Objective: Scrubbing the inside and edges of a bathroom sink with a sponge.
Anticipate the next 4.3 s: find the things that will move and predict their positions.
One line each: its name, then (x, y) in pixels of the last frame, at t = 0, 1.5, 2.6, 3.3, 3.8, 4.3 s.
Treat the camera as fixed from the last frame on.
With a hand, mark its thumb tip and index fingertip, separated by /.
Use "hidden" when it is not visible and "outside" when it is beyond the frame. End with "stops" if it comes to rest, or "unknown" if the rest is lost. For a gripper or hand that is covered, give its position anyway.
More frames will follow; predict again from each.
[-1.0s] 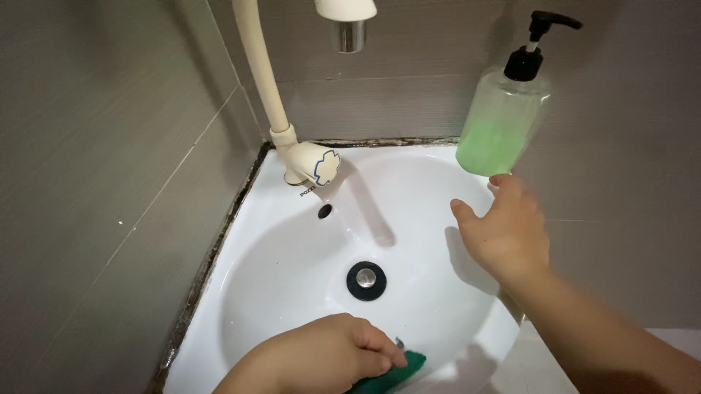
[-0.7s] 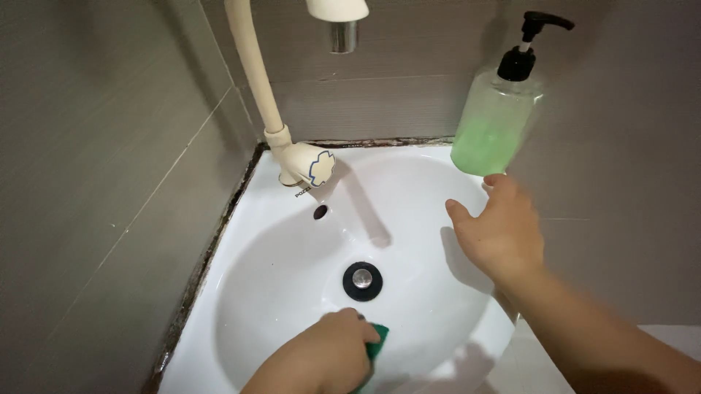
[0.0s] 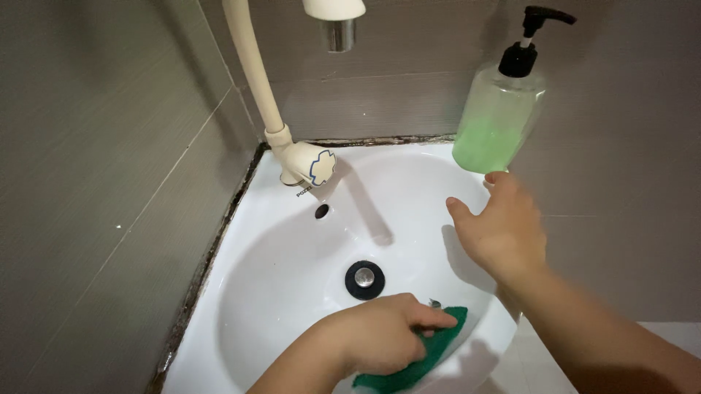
green scouring sponge: (422, 356) (473, 309) (386, 345) (373, 364) (369, 350) (367, 353)
left hand: (405, 353)/(444, 330) (462, 287)/(477, 272) (379, 352)/(401, 348) (362, 353)/(363, 352) (362, 339)/(356, 336) (360, 343)/(358, 342)

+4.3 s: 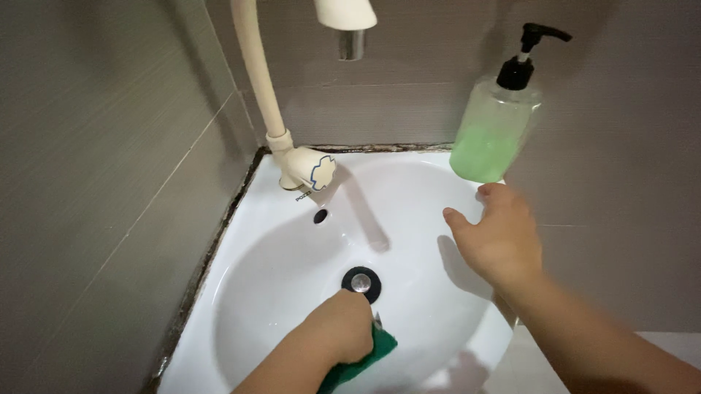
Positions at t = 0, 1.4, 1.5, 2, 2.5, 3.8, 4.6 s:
green scouring sponge: (364, 355) (379, 373) (375, 371) (389, 369) (410, 365) (407, 329) (442, 344)
left hand: (357, 344)/(355, 343) (400, 367)/(398, 367) (395, 363)/(392, 363) (408, 355)/(398, 358) (432, 342)/(424, 350) (414, 297)/(410, 298) (459, 308)/(450, 323)

